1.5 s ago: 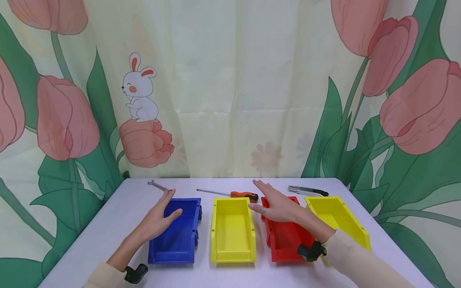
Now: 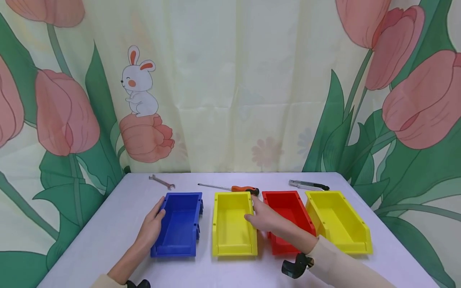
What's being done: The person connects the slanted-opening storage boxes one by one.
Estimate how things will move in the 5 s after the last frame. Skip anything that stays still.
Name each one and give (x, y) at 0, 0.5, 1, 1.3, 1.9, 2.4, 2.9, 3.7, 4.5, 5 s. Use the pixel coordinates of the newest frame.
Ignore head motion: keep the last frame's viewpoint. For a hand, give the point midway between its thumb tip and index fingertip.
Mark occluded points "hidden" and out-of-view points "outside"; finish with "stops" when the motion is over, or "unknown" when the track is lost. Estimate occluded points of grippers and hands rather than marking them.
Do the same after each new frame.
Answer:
yellow storage bin: (235, 224) (234, 224) (233, 224) (233, 220) (226, 214) (219, 211) stops
right hand: (247, 208) (245, 210) (248, 207) (250, 204) (241, 197) (236, 194) stops

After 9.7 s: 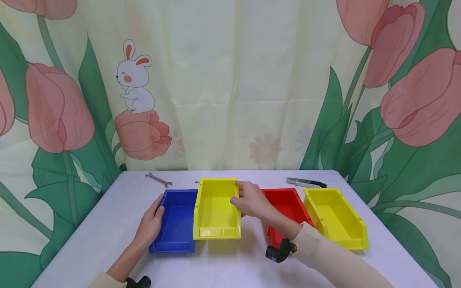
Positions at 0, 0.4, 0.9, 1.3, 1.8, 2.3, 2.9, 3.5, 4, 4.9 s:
yellow storage bin: (218, 209) (217, 211) (217, 211) (218, 211) (218, 211) (218, 212) (218, 214) (218, 217) (219, 218) (217, 221)
right hand: (233, 193) (233, 194) (212, 192) (196, 204) (196, 204) (196, 203) (196, 206) (196, 209) (197, 210) (203, 211)

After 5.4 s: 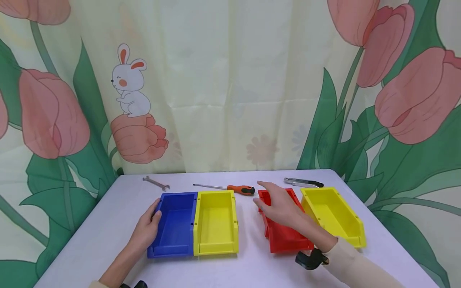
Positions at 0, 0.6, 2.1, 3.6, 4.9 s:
red storage bin: (285, 221) (285, 220) (271, 213) (256, 209) (257, 209)
right hand: (257, 194) (288, 201) (283, 196) (270, 193) (271, 193)

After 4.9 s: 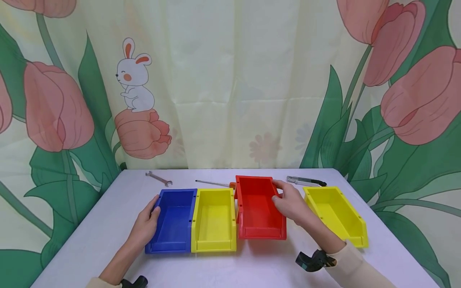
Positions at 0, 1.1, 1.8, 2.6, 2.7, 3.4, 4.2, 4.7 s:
right hand: (273, 192) (271, 191) (250, 191) (238, 198) (238, 198) (237, 200) stops

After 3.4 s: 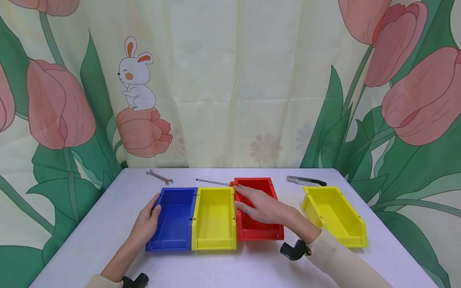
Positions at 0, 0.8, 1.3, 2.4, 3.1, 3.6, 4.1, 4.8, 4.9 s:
right hand: (237, 199) (237, 202) (236, 202) (236, 207) (236, 208) (259, 201) (318, 193) (349, 206) (349, 207)

